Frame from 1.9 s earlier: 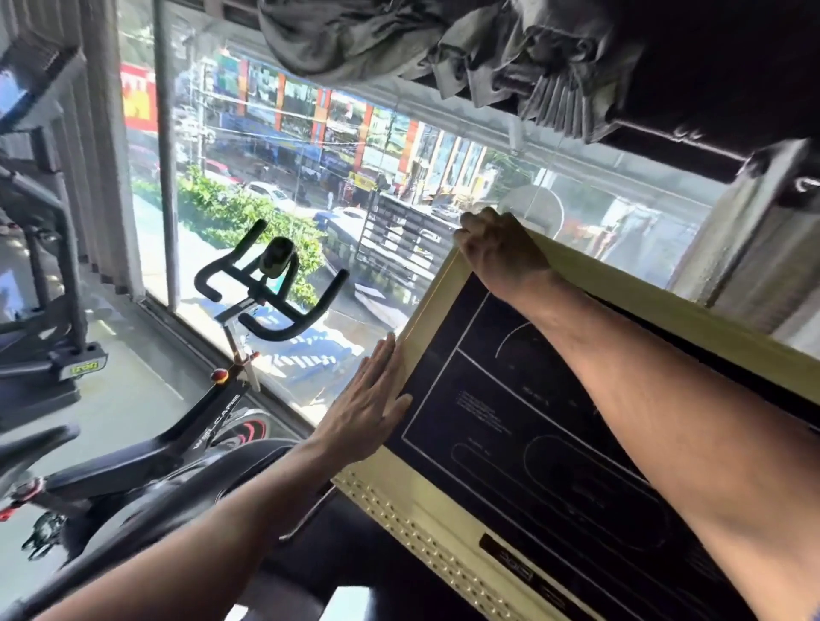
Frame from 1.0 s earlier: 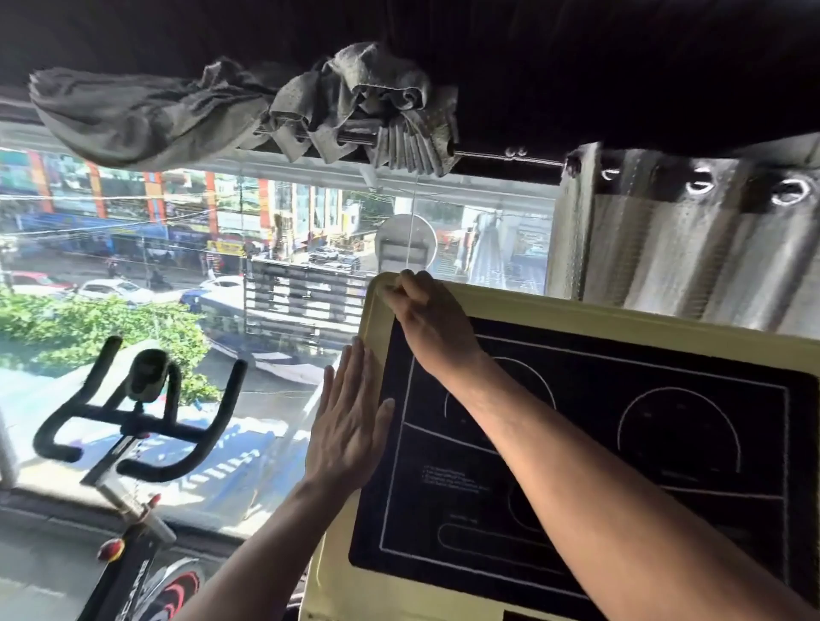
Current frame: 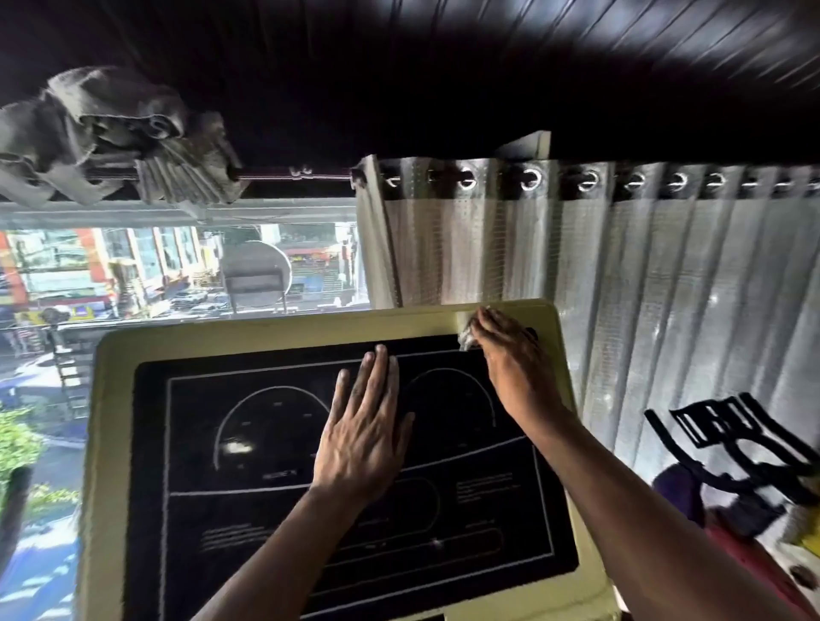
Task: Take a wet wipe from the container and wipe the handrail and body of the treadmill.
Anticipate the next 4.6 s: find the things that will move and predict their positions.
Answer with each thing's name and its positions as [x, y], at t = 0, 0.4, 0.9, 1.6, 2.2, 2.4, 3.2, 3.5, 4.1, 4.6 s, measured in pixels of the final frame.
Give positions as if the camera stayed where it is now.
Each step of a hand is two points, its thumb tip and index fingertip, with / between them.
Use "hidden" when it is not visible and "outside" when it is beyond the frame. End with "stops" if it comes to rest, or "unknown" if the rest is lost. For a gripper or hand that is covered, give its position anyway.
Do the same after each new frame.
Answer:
white wet wipe: [468, 337] [525, 324] [538, 361] [555, 576] outside outside outside outside [109, 509] [156, 385]
left hand: [406, 412]/[388, 360] [488, 426]/[467, 377] [485, 427]/[466, 378] [434, 605]/[401, 543] outside outside outside outside [157, 601]/[77, 584] [184, 524]/[124, 495]
right hand: [492, 348]/[478, 322] [542, 332]/[535, 329] [553, 365]/[548, 361] [566, 578]/[566, 585] outside outside outside outside [109, 382]/[124, 397] [179, 376]/[167, 378]

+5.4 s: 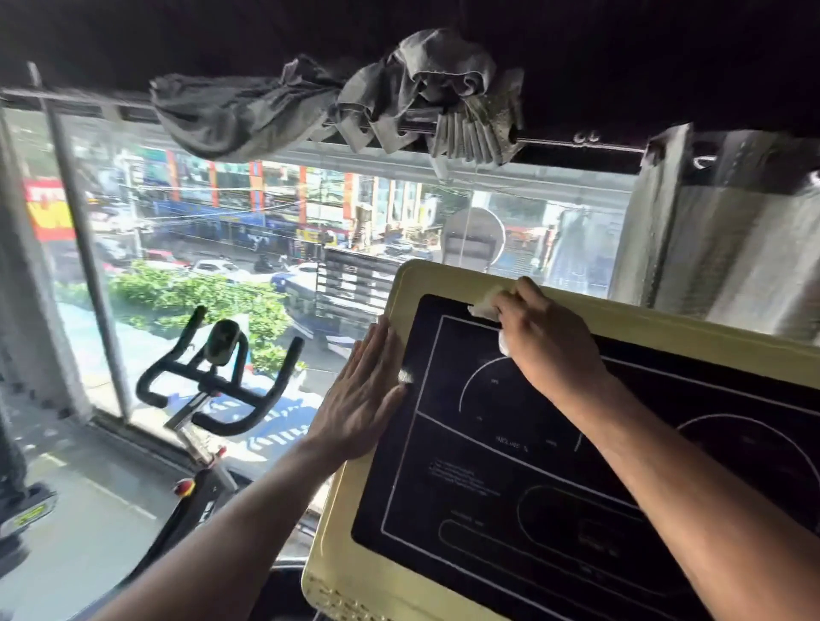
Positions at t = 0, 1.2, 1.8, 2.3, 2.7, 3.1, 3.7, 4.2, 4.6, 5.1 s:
white wet wipe: [488, 307] [548, 340] [599, 335] [671, 366] [707, 404] [755, 427] outside outside [763, 588] [669, 558]
left hand: [399, 378]/[389, 331] [395, 375]/[394, 328] [429, 330]/[423, 285] [459, 343]/[456, 291] [527, 366]/[521, 310] [638, 416]/[635, 354] [682, 475]/[676, 407] [684, 524]/[661, 451] [624, 551]/[587, 479] [556, 585]/[510, 518]
right hand: [513, 330]/[497, 314] [564, 371]/[555, 335] [599, 374]/[612, 331] [665, 405]/[685, 356] [738, 443]/[753, 390] outside outside outside [807, 604]/[763, 575] [714, 556]/[669, 538]

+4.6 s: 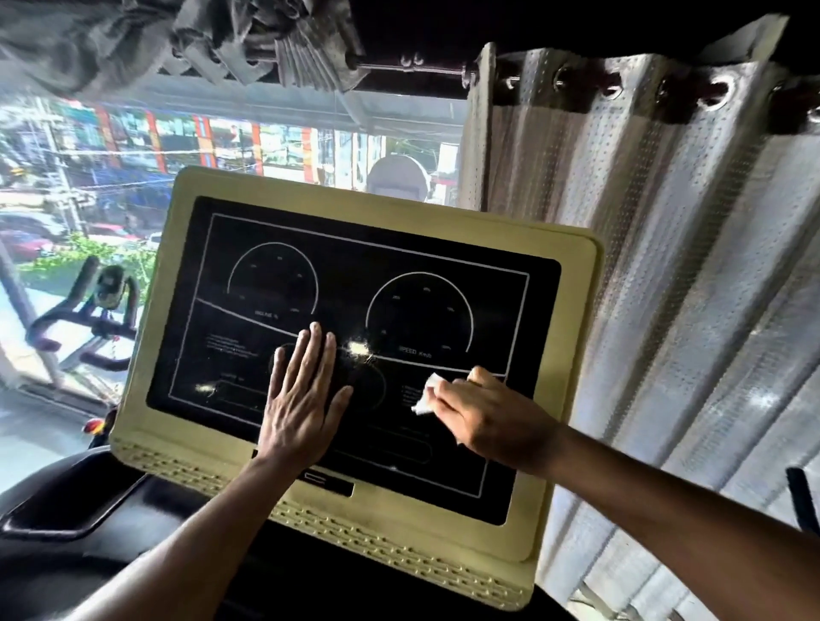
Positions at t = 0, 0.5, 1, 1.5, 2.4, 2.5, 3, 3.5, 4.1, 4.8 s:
white wet wipe: [428, 394] [370, 383] [322, 348] [293, 333] [228, 331] [238, 281] [200, 255] [186, 255] [169, 321] [199, 290]
left hand: [343, 384]/[325, 336] [292, 414]/[262, 370] [260, 429]/[225, 387] [225, 412]/[194, 368] [172, 396]/[140, 367] [168, 396]/[141, 368] [154, 404]/[135, 370] [151, 418]/[136, 385] [151, 439]/[133, 403] [154, 440]/[131, 405]
right hand: [451, 399]/[434, 387] [398, 377]/[379, 372] [353, 349]/[342, 359] [308, 320]/[310, 330] [245, 325]/[247, 340] [261, 271]/[252, 278] [223, 256]/[213, 256] [215, 254]/[193, 251] [203, 319]/[186, 324] [231, 296]/[210, 290]

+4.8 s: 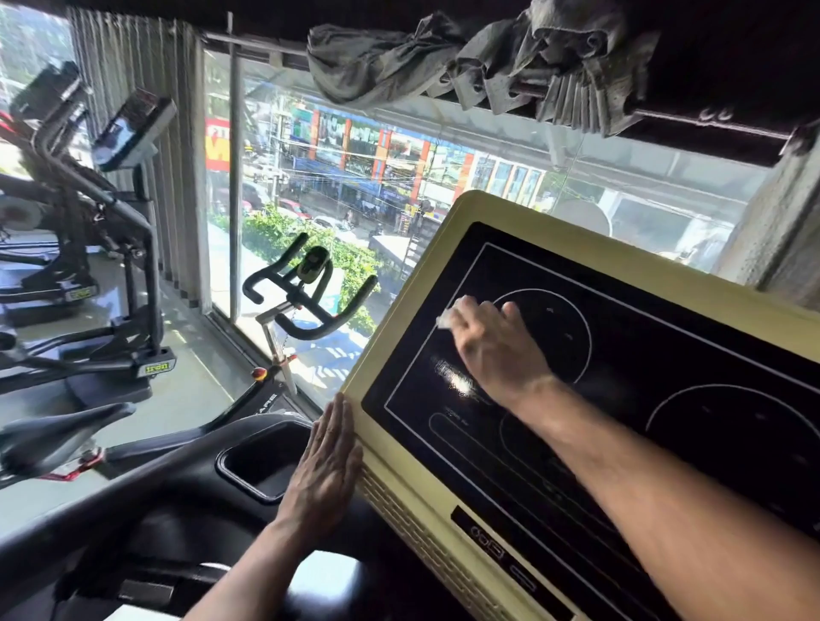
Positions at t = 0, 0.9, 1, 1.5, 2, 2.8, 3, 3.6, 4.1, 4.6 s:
white wet wipe: [450, 316] [452, 465] [482, 437] [506, 496] [534, 523] [784, 495] outside outside [676, 515] [539, 487]
left hand: [357, 445]/[346, 400] [406, 490]/[380, 444] [416, 502]/[388, 452] [456, 543]/[417, 480] [474, 560]/[437, 497] [536, 609]/[491, 532] outside/[510, 548] outside/[515, 553] [492, 590]/[457, 494] [414, 530]/[393, 453]
right hand: [480, 333]/[457, 318] [488, 507]/[463, 491] [516, 472]/[488, 451] [559, 525]/[524, 499] [574, 565]/[544, 539] [817, 550]/[809, 485] outside outside [680, 559]/[677, 506] [566, 529]/[549, 477]

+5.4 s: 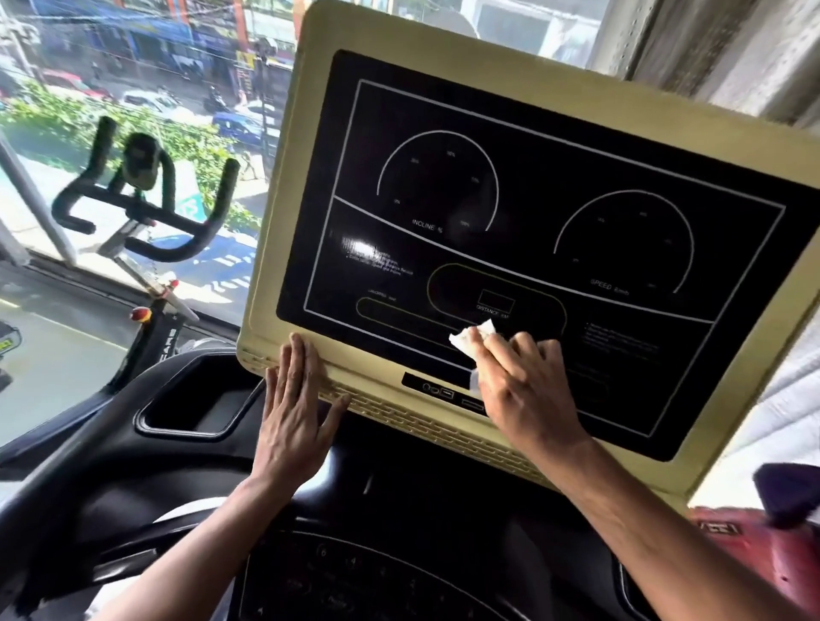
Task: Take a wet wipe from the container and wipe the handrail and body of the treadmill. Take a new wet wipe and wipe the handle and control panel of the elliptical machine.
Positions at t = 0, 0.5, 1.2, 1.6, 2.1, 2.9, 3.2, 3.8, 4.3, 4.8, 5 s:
white wet wipe: [470, 339] [313, 329] [354, 316] [574, 386] [653, 562] hidden hidden hidden hidden hidden hidden
left hand: [345, 397]/[309, 345] [274, 351]/[249, 309] [303, 355]/[284, 309] [445, 402]/[437, 345] [583, 535]/[617, 477] unknown
right hand: [489, 357]/[484, 321] [327, 332]/[313, 320] [374, 332]/[355, 316] [600, 416]/[588, 381] [670, 600]/[665, 569] unknown

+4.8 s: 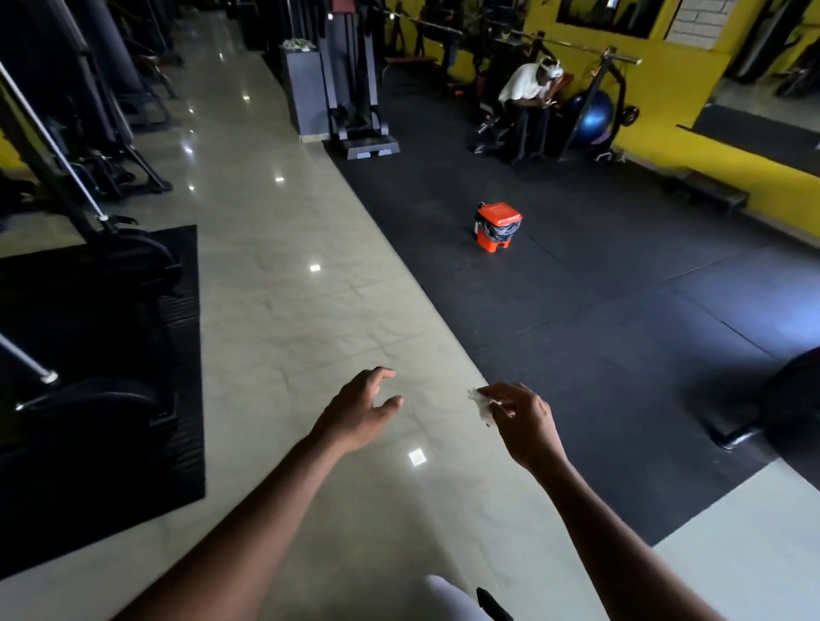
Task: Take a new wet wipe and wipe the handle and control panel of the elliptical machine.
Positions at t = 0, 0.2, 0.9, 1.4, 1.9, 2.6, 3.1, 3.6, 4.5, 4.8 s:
white wet wipe: [483, 405] [481, 356] [475, 229] [506, 193] [518, 169] [528, 156] [528, 161] hidden hidden hidden
left hand: [399, 397]/[395, 376] [406, 341]/[401, 327] [439, 225]/[438, 224] [479, 186]/[479, 185] [493, 168]/[493, 167] [511, 156]/[509, 158] [519, 155]/[513, 162] [517, 157]/[513, 162] [543, 157]/[544, 163] [569, 174]/[573, 178]
right hand: [494, 406]/[476, 397] [489, 360]/[474, 352] [477, 224]/[477, 223] [510, 194]/[506, 190] [518, 168]/[518, 166] [529, 155]/[529, 155] [528, 160]/[528, 160] [528, 161]/[527, 160] [552, 161]/[555, 160] [574, 181]/[579, 182]

